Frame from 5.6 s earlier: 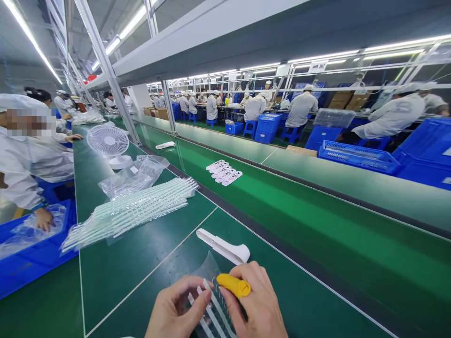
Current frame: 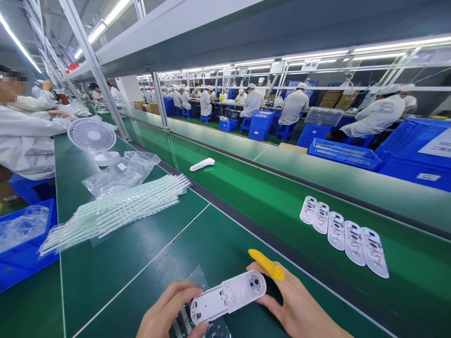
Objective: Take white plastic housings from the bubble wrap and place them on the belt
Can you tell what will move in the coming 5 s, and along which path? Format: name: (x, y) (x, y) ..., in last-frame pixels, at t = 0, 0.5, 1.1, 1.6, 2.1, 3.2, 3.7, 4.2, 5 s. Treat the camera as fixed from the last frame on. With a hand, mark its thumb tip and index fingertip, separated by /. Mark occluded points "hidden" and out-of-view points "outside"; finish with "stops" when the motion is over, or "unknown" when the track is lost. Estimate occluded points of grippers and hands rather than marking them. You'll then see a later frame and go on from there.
white plastic housing: (229, 296) (235, 291) (277, 223) outside stops
white plastic housing: (202, 164) (202, 164) (202, 164) (202, 164) (202, 164) (250, 188) (252, 226) (245, 269) (253, 281)
clear plastic sheet with white strips: hidden hidden (212, 301) (221, 298) (216, 296) (212, 268) (215, 276) (219, 286) (225, 290)
right hand: (257, 292)/(247, 267) (264, 287)/(257, 263) (296, 234)/(295, 229) (235, 272)/(232, 273) (234, 277)/(228, 280) (249, 198)/(253, 203) (261, 236)/(253, 227) (258, 285)/(250, 278) (280, 281)/(285, 299)

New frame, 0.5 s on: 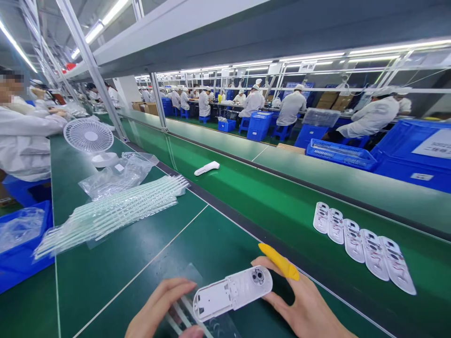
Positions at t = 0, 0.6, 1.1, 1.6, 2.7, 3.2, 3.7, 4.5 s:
white plastic housing: (233, 292) (275, 223) outside stops
white plastic housing: (207, 168) (207, 168) (207, 168) (207, 168) (248, 189) (249, 226) (243, 270) (250, 282)
clear plastic sheet with white strips: hidden (209, 303) (218, 299) (214, 298) (210, 269) (213, 278) (217, 287) (223, 291)
right hand: (261, 287)/(255, 264) (293, 234)/(292, 229) (233, 273)/(230, 274) (232, 278)/(226, 281) (247, 199)/(251, 203) (259, 237)/(251, 227) (256, 285)/(248, 278) (278, 281)/(282, 299)

